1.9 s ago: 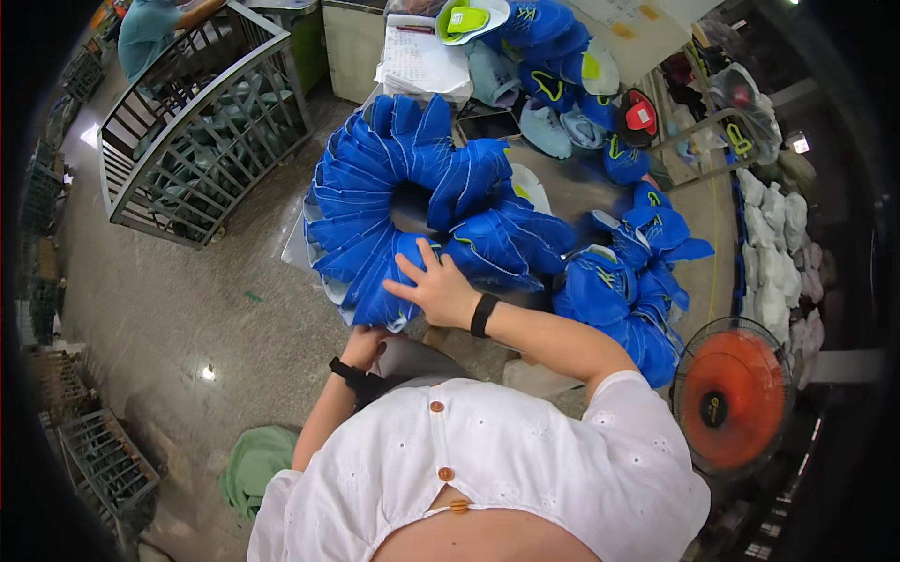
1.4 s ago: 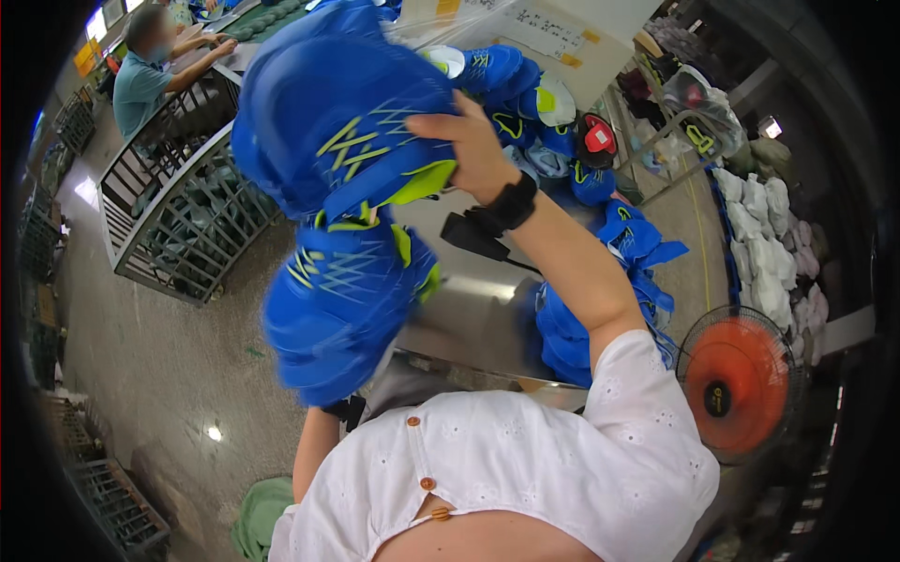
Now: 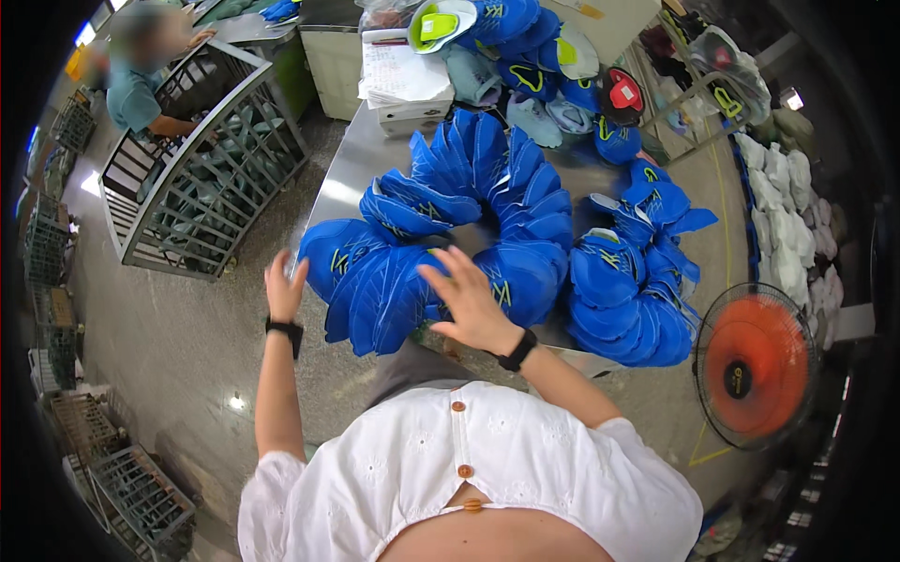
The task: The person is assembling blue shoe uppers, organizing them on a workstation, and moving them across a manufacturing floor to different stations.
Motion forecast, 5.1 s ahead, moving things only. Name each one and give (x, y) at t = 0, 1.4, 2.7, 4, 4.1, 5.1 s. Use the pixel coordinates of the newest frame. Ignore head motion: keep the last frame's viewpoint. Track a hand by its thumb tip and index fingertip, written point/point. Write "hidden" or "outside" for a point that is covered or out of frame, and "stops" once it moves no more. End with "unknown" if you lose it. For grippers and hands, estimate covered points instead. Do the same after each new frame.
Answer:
small stack of blue shoe uppers: (377, 267) (358, 199) (366, 218) (372, 191) stops
pink string: hidden (438, 259) hidden (475, 192) (473, 193) (460, 191)
left hand: (302, 268)/(286, 257) (357, 234)/(386, 199) (436, 163)/(444, 156) (442, 196)/(442, 191) (445, 198)/(444, 192) (455, 186)/(452, 177)
right hand: (438, 327)/(423, 275) (472, 301)/(468, 251) (489, 144)/(484, 131) (486, 189)/(491, 197) (486, 190)/(489, 197) (469, 185)/(474, 193)

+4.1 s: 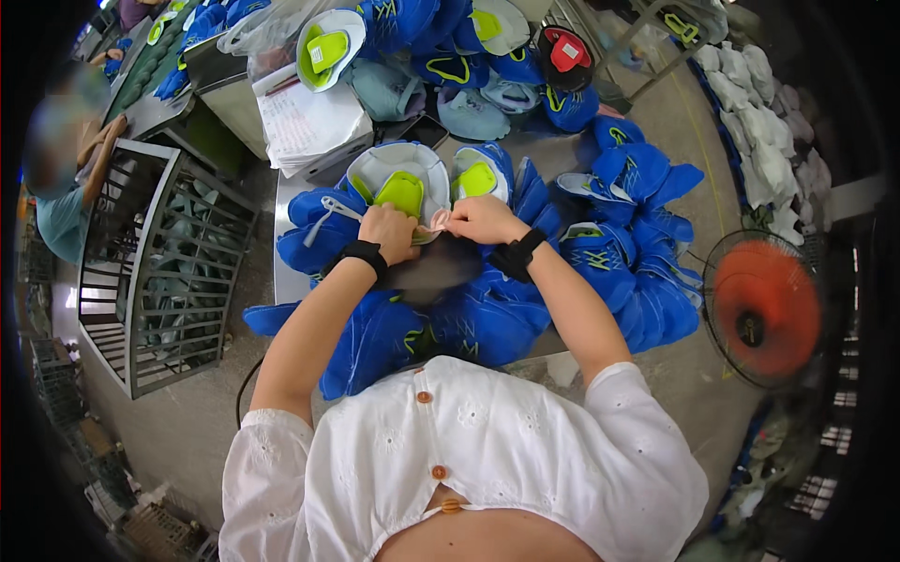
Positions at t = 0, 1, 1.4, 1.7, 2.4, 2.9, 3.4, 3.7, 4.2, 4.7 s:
large stack of blue shoe uppers: (506, 291) (506, 291) (506, 291) (506, 291) (506, 291) (506, 291) (506, 291) (506, 291) (506, 291) (495, 274)
pink string: (437, 222) (421, 226) (431, 220) (437, 233) (439, 231) (445, 245) (414, 207) (440, 206) (410, 193) (378, 141)
left hand: (408, 242)/(406, 235) (414, 230)/(409, 222) (429, 231)/(423, 216) (428, 236)/(423, 225) (427, 239)/(425, 229) (441, 244)/(434, 234) (417, 224)/(414, 219) (430, 237)/(422, 233) (417, 217)/(414, 212) (373, 160)/(370, 166)
right hand: (449, 226)/(455, 229) (430, 224)/(438, 227) (435, 215)/(440, 217) (446, 235)/(450, 246) (454, 216)/(471, 218) (446, 223)/(454, 234) (431, 232)/(432, 204) (462, 184)/(454, 203) (429, 228)/(436, 222) (503, 158)/(497, 169)

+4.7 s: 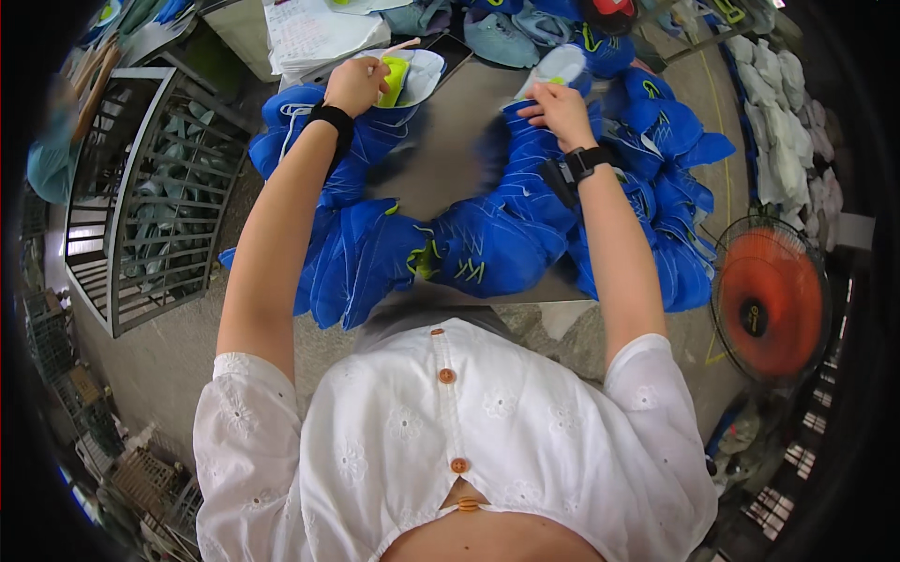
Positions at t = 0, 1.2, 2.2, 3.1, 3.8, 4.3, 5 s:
large stack of blue shoe uppers: (532, 190) (525, 139) (541, 176) (529, 182) (532, 173) (567, 135) hidden
small stack of blue shoe uppers: (330, 197) (300, 197) (317, 176) stops
pink string: (397, 49) hidden (300, 90) (307, 106) stops
white tie strip: (292, 119) (292, 119) (257, 152) (395, 318) hidden hidden hidden
left hand: (389, 66)/(384, 74) (393, 85)/(392, 68) (259, 104)/(267, 97) (384, 205)/(390, 197) (477, 115)/(462, 118) (498, 66)/(496, 67) unknown
right hand: (534, 83)/(525, 94) (377, 94)/(372, 95) (493, 267)/(509, 209) (539, 271)/(568, 246) (518, 269)/(556, 236) (541, 228)/(603, 176) unknown

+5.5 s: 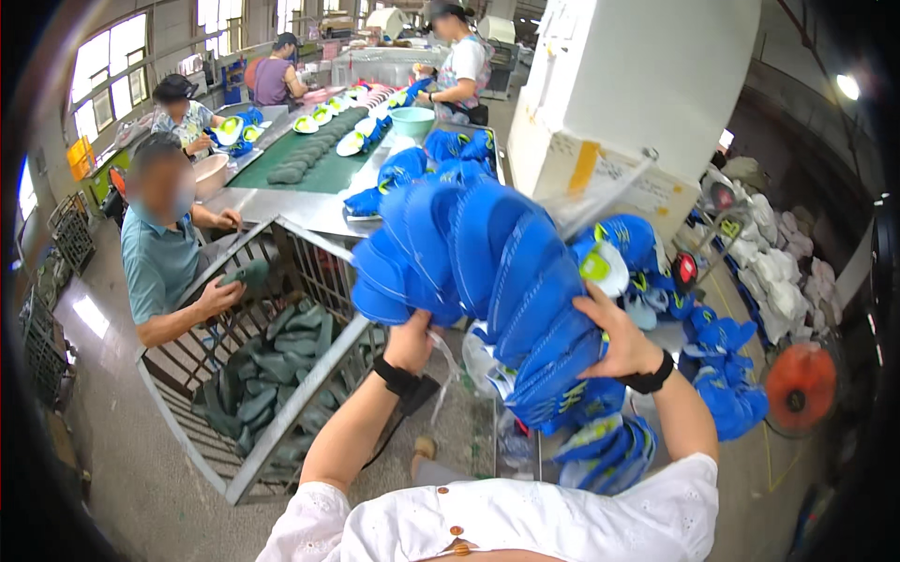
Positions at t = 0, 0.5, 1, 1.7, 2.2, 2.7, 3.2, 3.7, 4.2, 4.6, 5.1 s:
large stack of blue shoe uppers: (506, 267) (491, 174) (455, 136) (456, 170) (444, 150) stops
small stack of blue shoe uppers: (605, 450) (605, 450) (605, 450) (605, 450) (605, 450) (605, 450) (605, 450) (594, 416) (575, 448) (429, 528) outside
pink string: (600, 355) (600, 355) (600, 355) (600, 355) (600, 355) (600, 355) (600, 356) (581, 358) (525, 433) (335, 556) outside
white tie strip: (444, 368) (441, 220) hidden hidden hidden hidden hidden hidden hidden hidden hidden
left hand: (436, 309)/(435, 287) (435, 165)/(439, 162) (413, 125)/(415, 126) (427, 107)/(431, 108) (485, 102)/(486, 123) (582, 203)/(583, 207) (597, 342)/(608, 349) (605, 348)/(609, 348) (556, 429)/(554, 440) outside unknown
right hand: (584, 374)/(578, 300) (524, 208)/(516, 150) (466, 146)/(464, 110) (472, 163)/(469, 154) (570, 234)/(570, 214) (649, 482)/(656, 479) (654, 440)/(651, 431) (634, 444)/(631, 441) (615, 489)/(611, 487) (553, 501)/(554, 506) outside

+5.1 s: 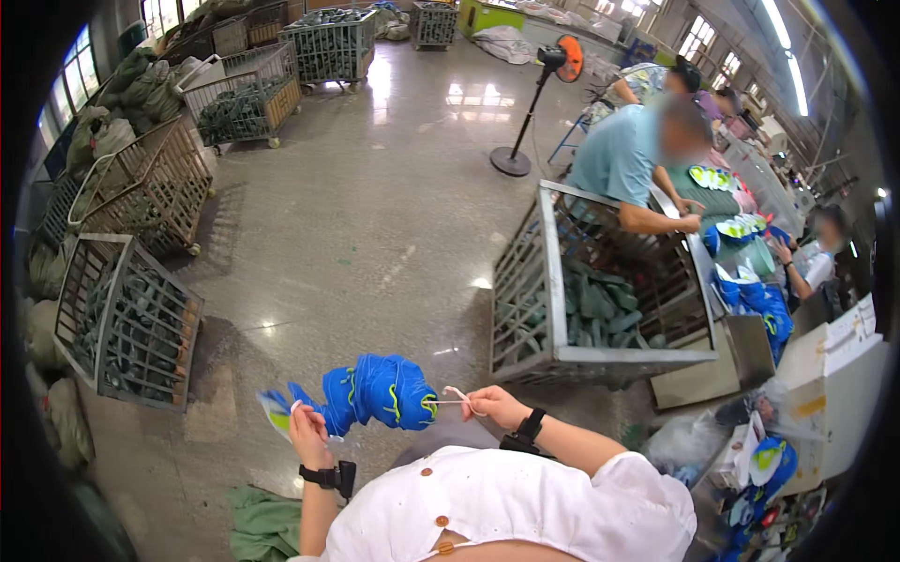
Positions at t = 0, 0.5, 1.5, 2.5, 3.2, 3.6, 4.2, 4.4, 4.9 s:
small stack of blue shoe uppers: (363, 393) (361, 268) (432, 102) (491, 46) (540, 52) (590, 52) (662, 87) stops
pink string: (450, 399) (405, 222) (410, 89) (509, 51) (529, 39) (593, 49) (658, 86) (656, 93) (647, 82)
left hand: (298, 408)/(312, 411) (264, 299)/(274, 305) (402, 84)/(403, 87) (472, 53)/(472, 52) (520, 46)/(519, 46) (594, 53)/(592, 53) (658, 92)/(658, 94) (656, 103)/(656, 106) (630, 86)/(634, 89)
right hand: (471, 407)/(468, 417) (403, 227)/(396, 232) (479, 135)/(482, 140) (510, 59)/(510, 59) (547, 69)/(546, 71) (596, 70)/(595, 73) (652, 93)/(652, 96) (652, 95)/(652, 98) (636, 88)/(638, 90)

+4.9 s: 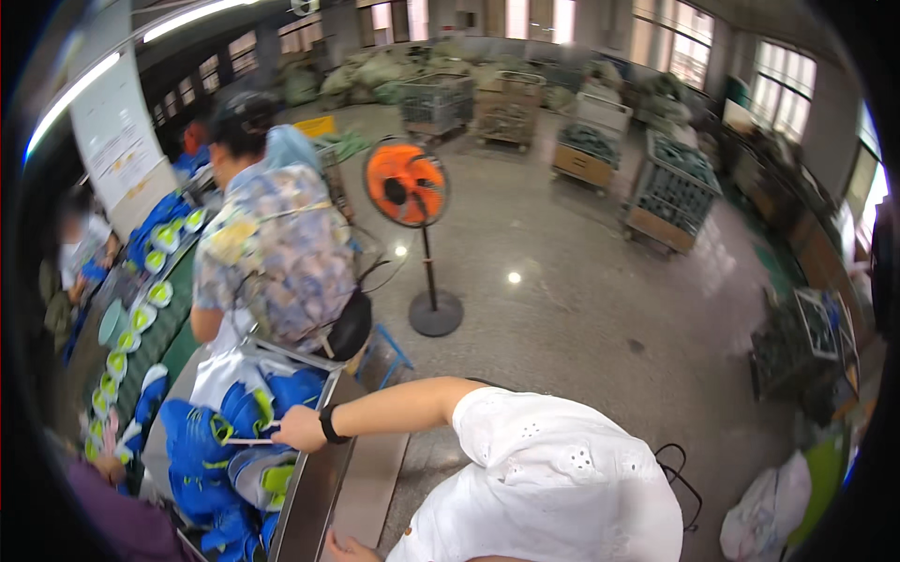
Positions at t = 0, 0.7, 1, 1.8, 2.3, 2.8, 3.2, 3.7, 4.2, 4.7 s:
pink string: (250, 441) (612, 369) (641, 325) (559, 207) (494, 177) (466, 141) (417, 125) (376, 117) (349, 111) (309, 119)
white tie strip: hidden hidden hidden hidden hidden hidden (406, 124) (381, 116) (343, 116) (312, 117)
left hand: (347, 535)/(330, 529) (615, 380)/(602, 382) (605, 308)/(607, 316) (540, 190)/(544, 197) (476, 177)/(479, 179) (467, 141)/(465, 147) (407, 126)/(410, 129) (380, 115)/(381, 118) (352, 109)/(351, 111) (311, 118)/(310, 119)
right hand: (295, 443)/(287, 440) (616, 370)/(609, 370) (593, 340)/(584, 340) (568, 213)/(564, 220) (512, 177)/(514, 182) (467, 138)/(469, 142) (428, 123)/(427, 126) (374, 115)/(374, 118) (348, 111)/(347, 114) (308, 117)/(308, 119)

